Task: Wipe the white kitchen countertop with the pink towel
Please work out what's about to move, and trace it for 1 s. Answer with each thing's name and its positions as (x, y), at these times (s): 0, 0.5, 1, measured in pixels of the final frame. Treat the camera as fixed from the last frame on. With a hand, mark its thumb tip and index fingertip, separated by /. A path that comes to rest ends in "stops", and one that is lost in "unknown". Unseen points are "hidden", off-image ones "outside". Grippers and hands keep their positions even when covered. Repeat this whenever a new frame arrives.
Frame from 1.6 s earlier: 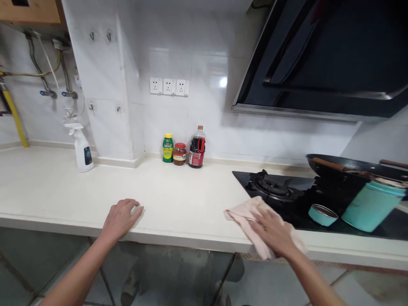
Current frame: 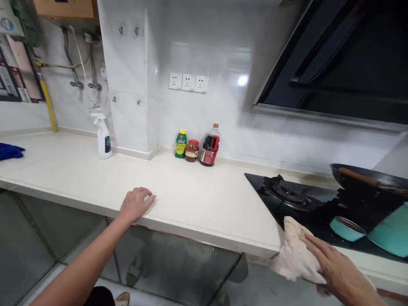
pink towel: (301, 254) (225, 238) (158, 224)
left hand: (153, 196)/(152, 198) (155, 194)/(153, 195) (155, 204)/(158, 197)
right hand: (323, 274)/(302, 244) (238, 241)/(224, 228) (152, 226)/(155, 212)

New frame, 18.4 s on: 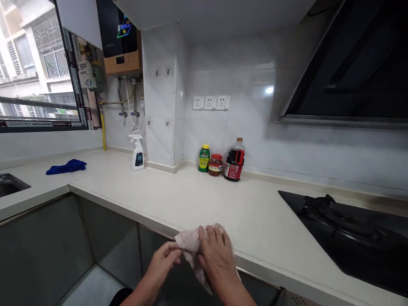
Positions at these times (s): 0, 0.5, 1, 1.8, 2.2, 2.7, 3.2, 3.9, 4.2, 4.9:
pink towel: (199, 247) (194, 243) (292, 285) (202, 249) (287, 284) outside (291, 284) (303, 266) (286, 228) (206, 193)
left hand: (181, 247)/(180, 248) (183, 212)/(184, 211) (183, 212)/(184, 214) (187, 212)/(186, 215) (186, 212)/(185, 214) (186, 211)/(186, 214) (186, 212)/(186, 215) (189, 211)/(189, 211) (191, 215)/(191, 209) (192, 216)/(192, 209)
right hand: (201, 252)/(199, 229) (196, 245)/(195, 230) (300, 289)/(297, 272) (199, 240)/(197, 231) (294, 287)/(291, 266) outside (305, 285)/(281, 248) (299, 256)/(298, 244) (282, 224)/(276, 219) (201, 191)/(204, 184)

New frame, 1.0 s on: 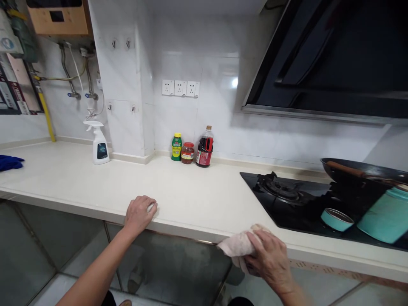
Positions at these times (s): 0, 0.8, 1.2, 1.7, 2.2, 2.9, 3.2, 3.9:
pink towel: (245, 247) (173, 235) (242, 247) (328, 265) (244, 247) (254, 230) (244, 204) (179, 182)
left hand: (154, 204)/(155, 206) (157, 204)/(157, 206) (157, 203)/(156, 206) (157, 202)/(157, 205) (157, 204)/(157, 206) (160, 202)/(161, 202) (162, 205)/(163, 200) (163, 207)/(163, 200)
right hand: (250, 248)/(249, 236) (170, 228)/(168, 220) (246, 248)/(244, 233) (333, 267)/(325, 242) (254, 245)/(238, 220) (251, 223)/(251, 214) (241, 201)/(237, 197) (173, 181)/(177, 174)

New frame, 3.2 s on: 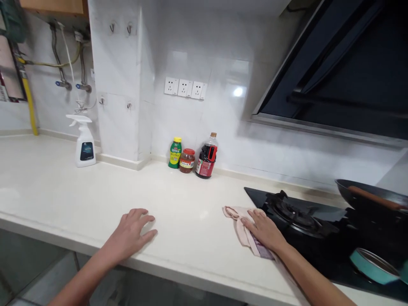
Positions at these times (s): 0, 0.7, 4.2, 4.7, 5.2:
pink towel: (251, 229) (175, 196) (132, 191) (161, 194) (147, 207)
right hand: (248, 226)/(243, 220) (168, 195)/(173, 185) (123, 191)/(130, 181) (156, 193)/(158, 186) unknown

